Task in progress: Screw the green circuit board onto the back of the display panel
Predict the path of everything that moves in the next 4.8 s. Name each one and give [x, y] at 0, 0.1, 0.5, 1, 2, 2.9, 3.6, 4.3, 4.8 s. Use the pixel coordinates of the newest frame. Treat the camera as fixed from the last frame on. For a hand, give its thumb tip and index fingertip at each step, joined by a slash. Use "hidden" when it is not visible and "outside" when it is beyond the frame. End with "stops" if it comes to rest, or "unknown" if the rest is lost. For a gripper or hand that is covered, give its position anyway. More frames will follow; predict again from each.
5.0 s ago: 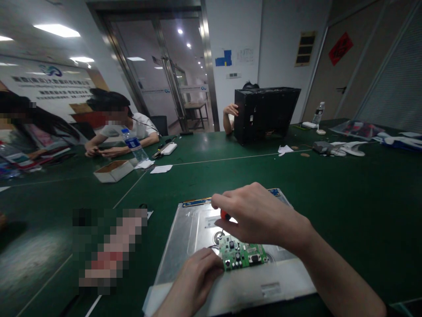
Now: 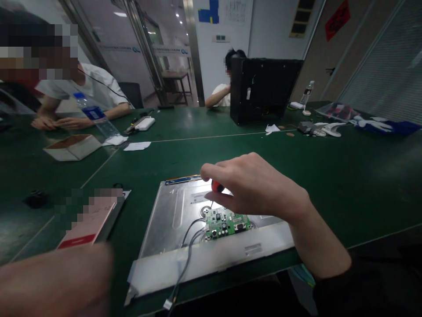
red-handled screwdriver: [216, 188] [217, 190] [215, 198] [212, 199] [207, 205] [207, 207] [203, 218] [200, 222] [200, 222]
right hand: [212, 192]/[209, 185] [212, 193]/[209, 187] [212, 202]/[212, 199] [210, 204]/[210, 201] [203, 211]/[204, 206] [203, 211]/[204, 207] [198, 227]/[201, 220] [199, 226]/[196, 221] [197, 228]/[195, 222]

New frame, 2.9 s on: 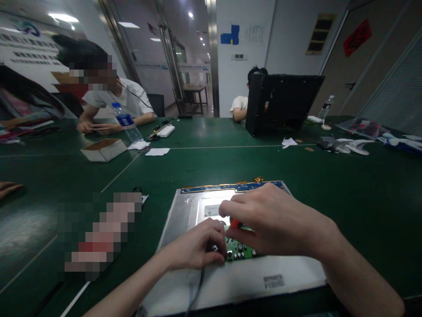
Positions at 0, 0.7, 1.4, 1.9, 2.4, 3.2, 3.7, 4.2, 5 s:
red-handled screwdriver: [235, 225] [230, 238] [227, 242] [227, 242] [228, 241] [226, 242] stops
right hand: [231, 230]/[232, 226] [226, 248]/[227, 239] [225, 248]/[221, 240] [225, 249]/[221, 241] [226, 251]/[223, 242] [224, 250]/[221, 240] [232, 259]/[221, 245] [232, 262]/[222, 246] [228, 250]/[222, 242]

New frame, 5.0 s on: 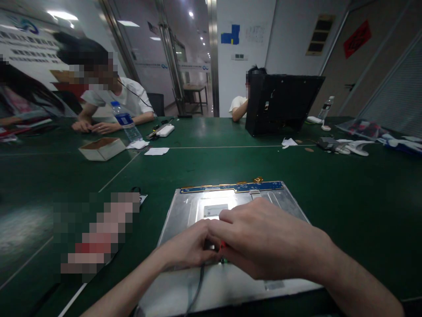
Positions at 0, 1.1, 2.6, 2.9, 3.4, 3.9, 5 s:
right hand: [225, 251]/[219, 243] [226, 251]/[219, 244] [232, 256]/[229, 246] [225, 253]/[224, 242] stops

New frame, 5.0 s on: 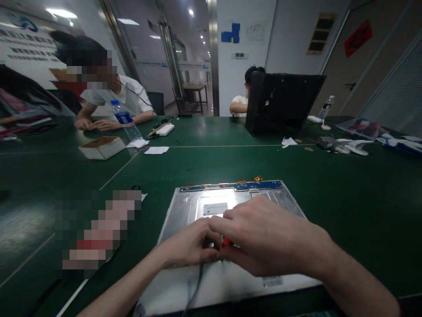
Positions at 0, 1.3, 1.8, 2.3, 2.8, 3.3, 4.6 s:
right hand: [225, 254]/[220, 239] [229, 265]/[220, 245] [229, 258]/[223, 245] [222, 256]/[217, 242] [220, 253]/[215, 240] [222, 249]/[216, 240] [228, 262]/[216, 243]

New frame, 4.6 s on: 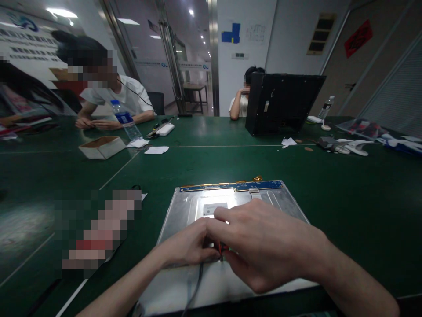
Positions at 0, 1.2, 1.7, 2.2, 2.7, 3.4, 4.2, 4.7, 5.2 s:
right hand: [228, 262]/[216, 243] [226, 255]/[216, 241] [227, 254]/[216, 244] [225, 257]/[218, 243] [216, 253]/[218, 240] [220, 258]/[216, 240] [217, 255]/[218, 241] [216, 257]/[208, 243] [218, 253]/[212, 241]

